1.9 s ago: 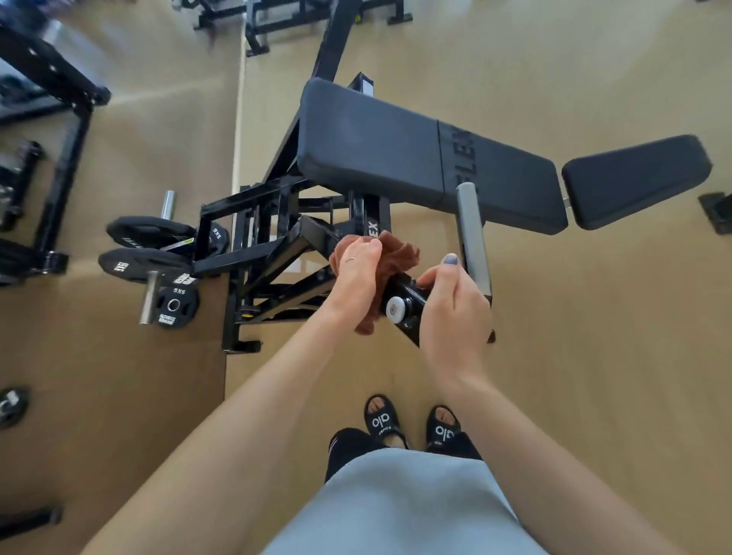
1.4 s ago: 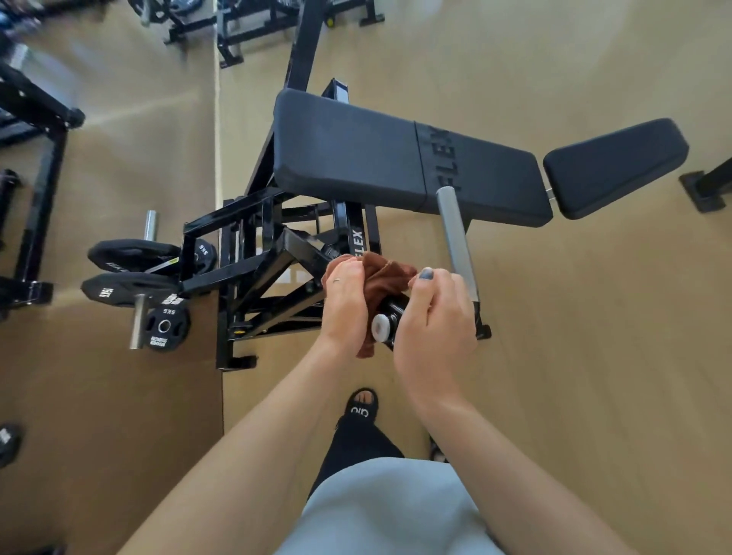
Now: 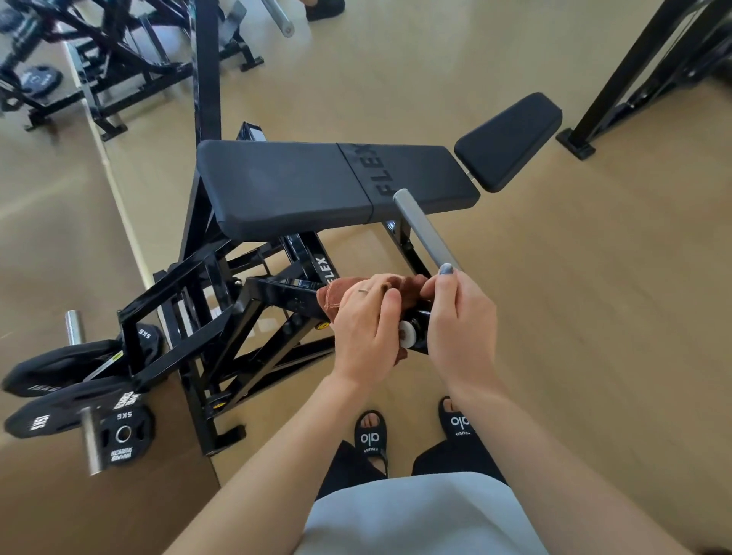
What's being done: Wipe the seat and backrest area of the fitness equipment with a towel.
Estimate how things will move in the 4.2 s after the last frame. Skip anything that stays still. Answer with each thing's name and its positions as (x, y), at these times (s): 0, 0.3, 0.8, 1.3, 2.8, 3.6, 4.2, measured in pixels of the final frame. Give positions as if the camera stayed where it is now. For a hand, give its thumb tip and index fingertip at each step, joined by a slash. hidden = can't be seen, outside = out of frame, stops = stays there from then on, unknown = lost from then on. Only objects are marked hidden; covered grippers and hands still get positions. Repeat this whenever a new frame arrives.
brown towel: (372, 298) (345, 292) (353, 294) (305, 284) (304, 286) (264, 278) (260, 296)
left hand: (385, 284)/(407, 283) (334, 279)/(357, 283) (376, 289)/(417, 296) (319, 275)/(337, 282) (303, 276)/(317, 271) (286, 272)/(293, 266) (244, 276)/(256, 279)
right hand: (450, 269)/(426, 297) (451, 272)/(427, 299) (452, 274)/(425, 295) (449, 274)/(423, 302) (336, 295)/(337, 286) (276, 267)/(293, 256) (261, 280)/(289, 271)

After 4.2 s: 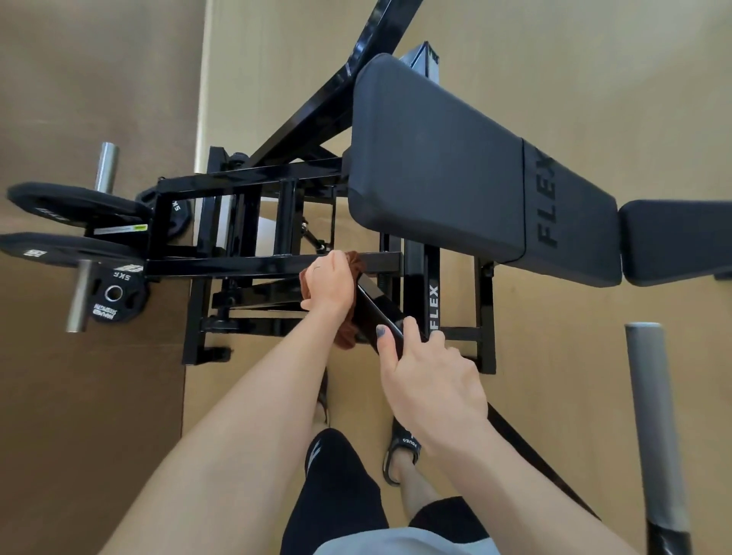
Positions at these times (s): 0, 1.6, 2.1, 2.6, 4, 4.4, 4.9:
brown towel: (339, 292) (311, 272) (278, 277) (251, 280) (225, 292) (217, 298) (224, 295)
right hand: (382, 329)/(407, 312) (339, 264)/(358, 286) (283, 271)/(312, 270) (258, 282)/(288, 281) (241, 287)/(273, 283) stops

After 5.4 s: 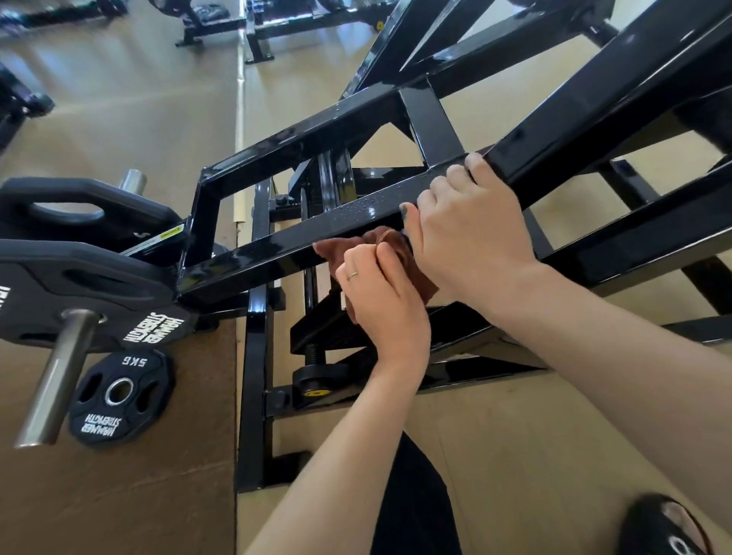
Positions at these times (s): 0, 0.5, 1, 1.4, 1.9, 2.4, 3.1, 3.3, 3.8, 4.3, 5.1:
brown towel: (383, 257) (356, 270) (562, 152) (524, 278) (538, 264) (385, 343) (384, 346) (426, 328) (325, 365) (318, 394) (327, 408)
left hand: (376, 247)/(389, 261) (348, 261)/(356, 272) (539, 116)/(532, 161) (528, 284)/(509, 292) (553, 263)/(528, 269) (375, 335)/(375, 346) (381, 329)/(374, 335) (447, 324)/(422, 321) (333, 358)/(321, 352) (278, 374)/(283, 376) (282, 389)/(295, 394)
right hand: (403, 198)/(442, 201) (404, 185)/(439, 206) outside/(714, 113) outside/(716, 155) (714, 168)/(698, 165) (508, 273)/(534, 270) (514, 258)/(527, 263) (515, 259)/(528, 261) (516, 260)/(523, 266) (507, 266)/(525, 273) (345, 380)/(357, 333)

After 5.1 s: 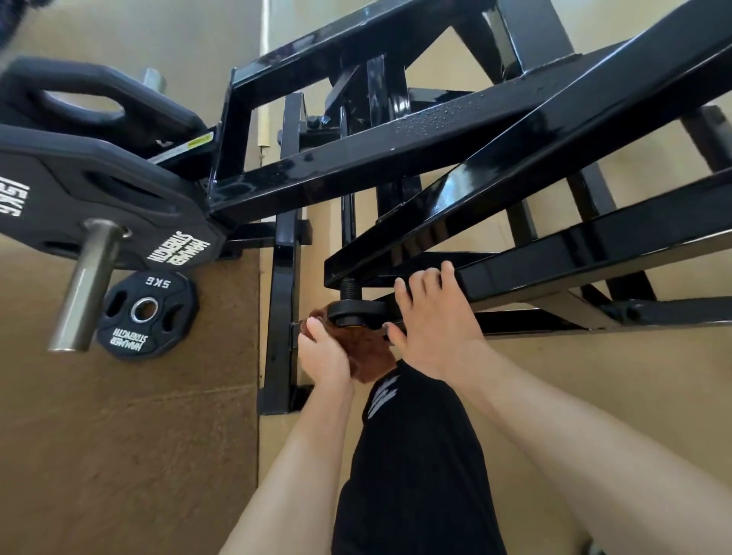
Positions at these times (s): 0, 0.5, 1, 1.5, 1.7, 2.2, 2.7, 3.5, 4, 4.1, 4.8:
brown towel: (357, 346) (387, 349) (686, 218) (621, 242) outside outside outside outside outside outside outside
left hand: (312, 322)/(324, 329) (339, 319)/(349, 317) outside/(706, 171) (655, 181)/(604, 200) outside outside outside outside unknown
right hand: (385, 319)/(400, 271) (422, 302)/(419, 266) outside outside outside outside unknown

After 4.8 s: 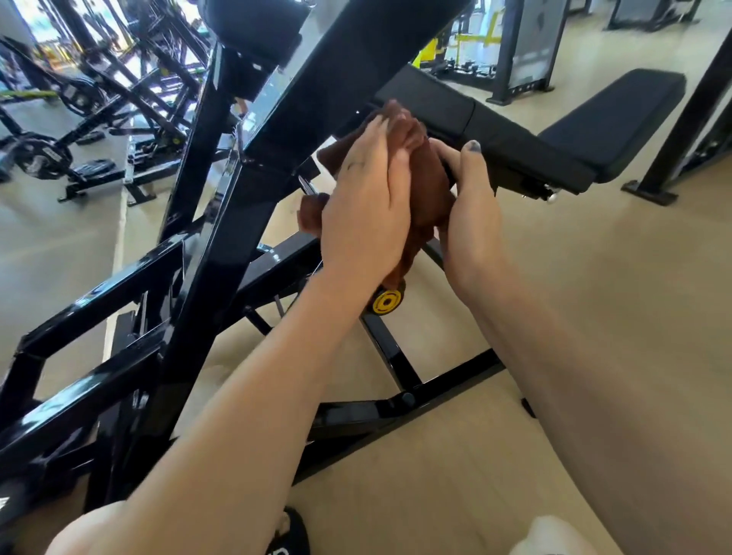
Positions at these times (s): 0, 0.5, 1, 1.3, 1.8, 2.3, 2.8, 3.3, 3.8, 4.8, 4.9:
brown towel: (409, 189) (417, 189) (426, 196) (424, 160) (397, 203) (355, 268) (262, 400) (234, 438) (205, 491) (249, 501) (236, 512)
left hand: (399, 150)/(392, 119) (417, 134)/(418, 129) (457, 141)/(442, 151) (422, 94)/(413, 127) (410, 185)/(383, 171) (349, 258)/(333, 260) (252, 395)/(241, 396) (232, 433)/(216, 430) (201, 481)/(183, 475) (201, 495)/(170, 484) (210, 486)/(179, 466)
right hand: (466, 149)/(418, 144) (479, 152)/(438, 145) (518, 162)/(436, 158) (502, 161)/(441, 162) (446, 178)/(406, 185) (426, 192)/(432, 187) (326, 379)/(334, 336) (273, 453)/(274, 420) (249, 515)/(243, 476) (249, 475)/(254, 451) (228, 497)/(227, 466)

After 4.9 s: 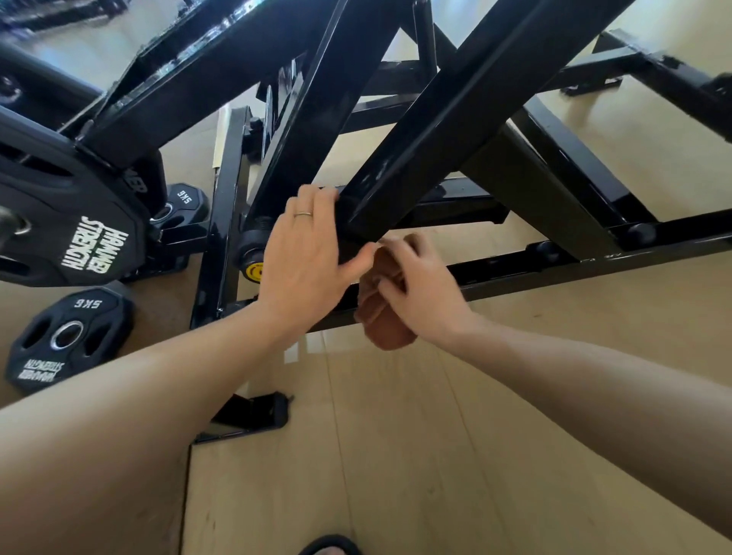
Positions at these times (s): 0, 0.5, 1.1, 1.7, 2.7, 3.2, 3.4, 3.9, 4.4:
brown towel: (385, 300) (375, 321) (396, 317) (468, 299) (587, 192) (549, 198) (591, 235) (591, 240) (600, 258)
left hand: (373, 239)/(333, 201) (369, 232)/(330, 202) (368, 233)/(329, 200) (367, 234)/(329, 204) (517, 118)/outside (557, 128)/(684, 12) (574, 198)/(576, 133) (572, 239)/(557, 166) (572, 234)/(552, 176)
right hand: (379, 278)/(380, 240) (355, 315)/(351, 285) (378, 310)/(373, 287) (454, 297)/(451, 275) (593, 154)/(608, 115) (559, 157)/(554, 148) (600, 194)/(593, 198) (599, 208)/(589, 204) (603, 232)/(600, 224)

